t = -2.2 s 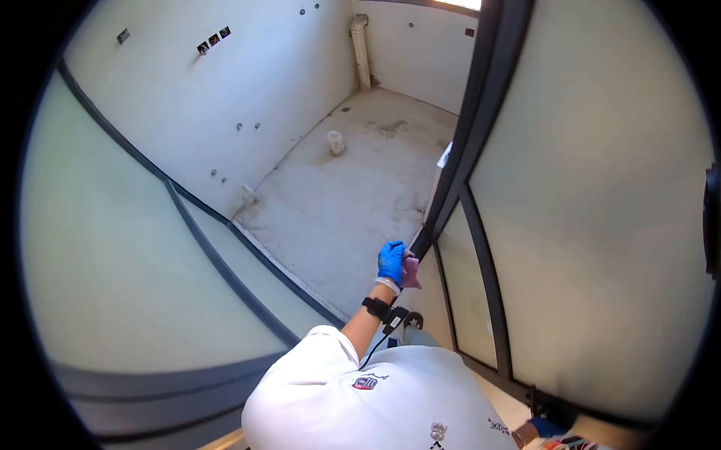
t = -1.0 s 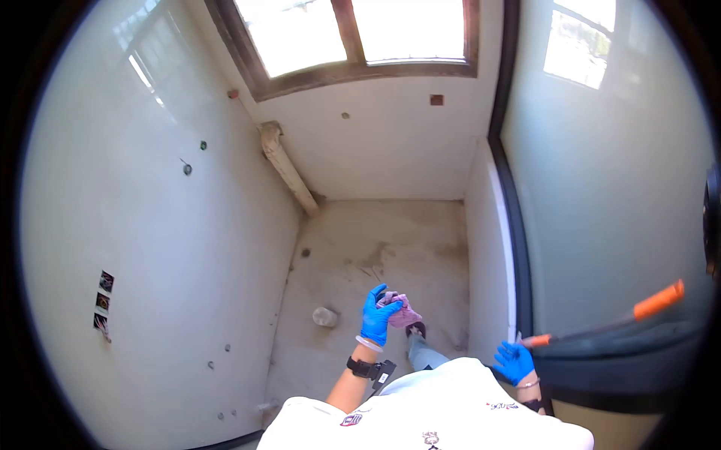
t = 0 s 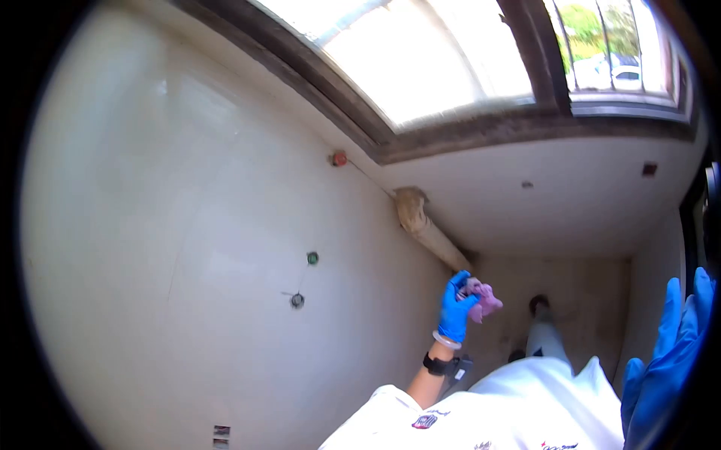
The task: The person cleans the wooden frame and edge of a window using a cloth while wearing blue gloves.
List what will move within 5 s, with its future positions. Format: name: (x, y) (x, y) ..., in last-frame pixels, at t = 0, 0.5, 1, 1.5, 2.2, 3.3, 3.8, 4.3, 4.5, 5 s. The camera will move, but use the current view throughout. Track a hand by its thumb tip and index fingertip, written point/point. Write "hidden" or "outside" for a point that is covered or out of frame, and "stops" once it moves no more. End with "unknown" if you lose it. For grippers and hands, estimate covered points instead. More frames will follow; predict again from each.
pink cleaning cloth: (483, 300) (448, 307) (374, 161) hidden hidden (335, 82) (307, 92) (267, 35) (255, 18) (323, 107)
left hand: (474, 289)/(465, 268) (436, 309)/(421, 280) (363, 199)/(349, 185) (337, 210)/(320, 195) (348, 224)/(333, 205) (348, 248)/(339, 224) (344, 253)/(337, 234) unknown
right hand: (639, 334)/(644, 306) (378, 357)/(359, 159) (383, 155)/(379, 148) outside outside (340, 98)/(333, 89) (304, 75)/(309, 65) unknown

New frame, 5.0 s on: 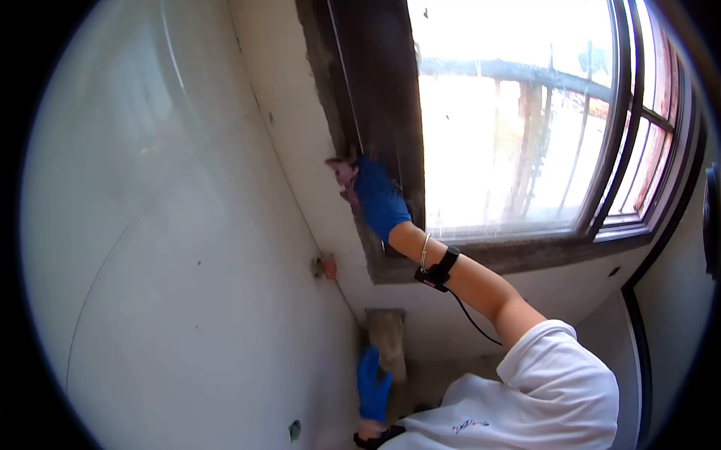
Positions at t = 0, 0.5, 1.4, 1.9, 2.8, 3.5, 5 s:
pink cleaning cloth: (346, 177) (391, 280) (407, 171) (423, 266) (457, 251) (521, 243) (560, 235)
left hand: (389, 370)/(368, 347) (403, 365)/(383, 343) (412, 176)/(381, 162) (427, 266)/(420, 259) (464, 247)/(449, 237) (529, 240)/(522, 234) (463, 419)/(442, 406)
right hand: (360, 186)/(358, 173) (404, 288)/(398, 275) (566, 305)/(559, 289) (573, 316)/(566, 309) (570, 322)/(564, 316) (579, 322)/(572, 317) (530, 236)/(526, 238)

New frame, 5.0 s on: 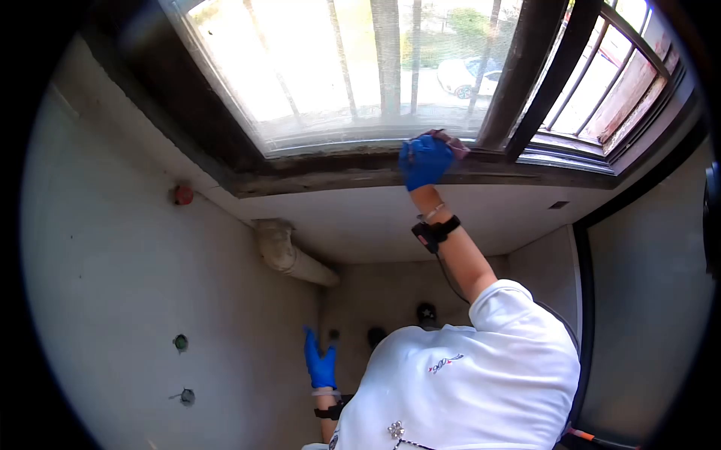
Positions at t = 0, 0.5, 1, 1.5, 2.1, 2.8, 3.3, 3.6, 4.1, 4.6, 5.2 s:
pink cleaning cloth: (449, 144) (324, 138) (504, 138) (287, 146) (445, 169) (390, 169) (282, 239) (328, 253) (458, 174) (436, 143) (434, 148)
left hand: (333, 345)/(311, 327) (354, 312)/(336, 287) (367, 317)/(358, 292) (331, 336)/(314, 315) (343, 320)/(330, 294) (333, 335)/(318, 311) (311, 305)/(286, 282) (319, 274)/(306, 252) (338, 273)/(330, 248) (302, 330)/(290, 316) (342, 309)/(338, 288)
right hand: (398, 141)/(396, 143) (305, 154)/(307, 152) (484, 141)/(488, 145) (261, 158)/(266, 168) (450, 139)/(458, 141) (335, 148)/(336, 145) (305, 187)/(296, 194) (339, 212)/(324, 221) (446, 181)/(462, 165) (436, 141)/(435, 137) (437, 152)/(436, 144)

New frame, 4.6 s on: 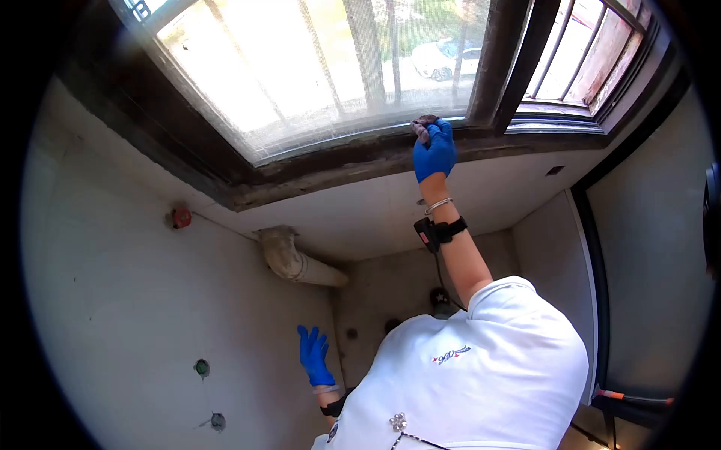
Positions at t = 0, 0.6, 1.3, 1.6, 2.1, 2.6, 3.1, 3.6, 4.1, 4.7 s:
pink cleaning cloth: (424, 126) (422, 132) (423, 129) (432, 127) (358, 139) (343, 145) (347, 150) (462, 128) (279, 172) (477, 154)
left hand: (317, 335)/(304, 322) (355, 306)/(347, 286) (353, 321)/(346, 304) (349, 329)/(338, 311) (341, 335)/(328, 318) (324, 344)/(312, 330) (319, 353)/(308, 338) (310, 349)/(299, 334) (293, 377)/(281, 362) (341, 334)/(334, 313)
right hand: (423, 124)/(421, 120) (426, 135)/(424, 127) (422, 134)/(421, 127) (436, 130)/(434, 118) (365, 142)/(365, 131) (347, 143)/(353, 135) (339, 155)/(346, 142) (459, 122)/(454, 115) (250, 173)/(253, 157) (479, 152)/(476, 139)

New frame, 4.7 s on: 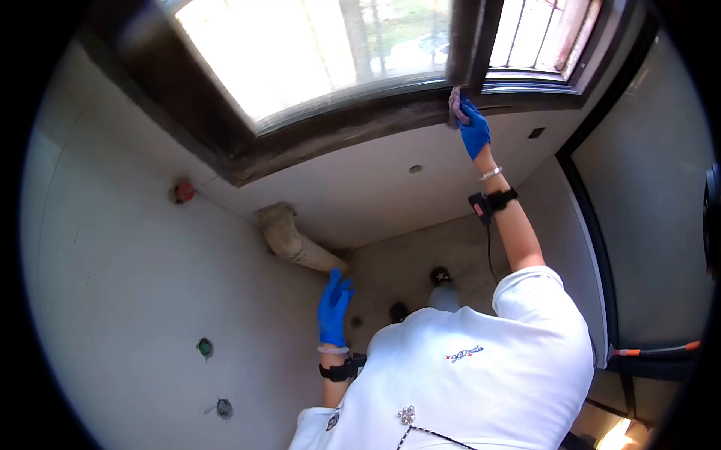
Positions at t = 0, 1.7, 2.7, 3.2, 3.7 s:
pink cleaning cloth: (456, 108) outside outside outside outside
left hand: (346, 290)/(337, 271) (498, 174)/(497, 145) (491, 180)/(486, 151) (493, 183)/(488, 155) (492, 184)/(488, 157)
right hand: (459, 106)/(454, 95) (463, 17)/(452, 3) outside outside outside

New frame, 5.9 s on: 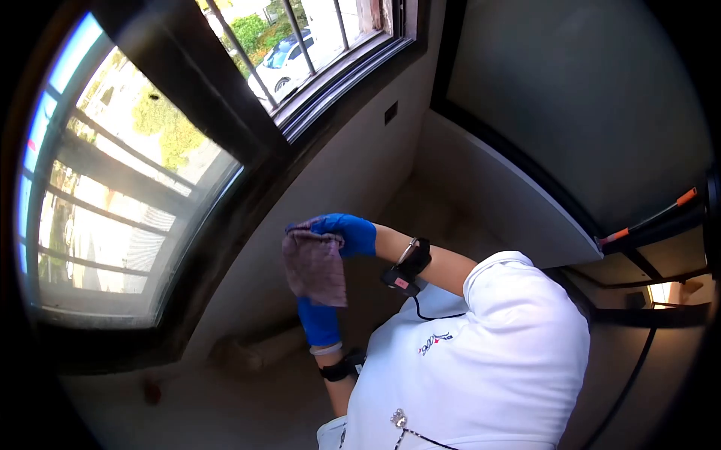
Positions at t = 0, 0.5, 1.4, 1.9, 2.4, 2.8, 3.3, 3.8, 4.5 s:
pink cleaning cloth: (314, 265) (383, 123) (314, 139) outside outside outside outside (431, 8) (419, 87)
left hand: (324, 286)/(311, 271) (379, 139)/(372, 130) (325, 237)/(310, 230) (363, 189)/(347, 176) (389, 150)/(372, 140) (393, 150)/(380, 137) (398, 142)/(385, 130) (401, 139)/(390, 128) (407, 90)/(397, 85)
right hand: (313, 222)/(294, 222) (383, 118)/(370, 109) (294, 160)/(289, 140) outside unknown

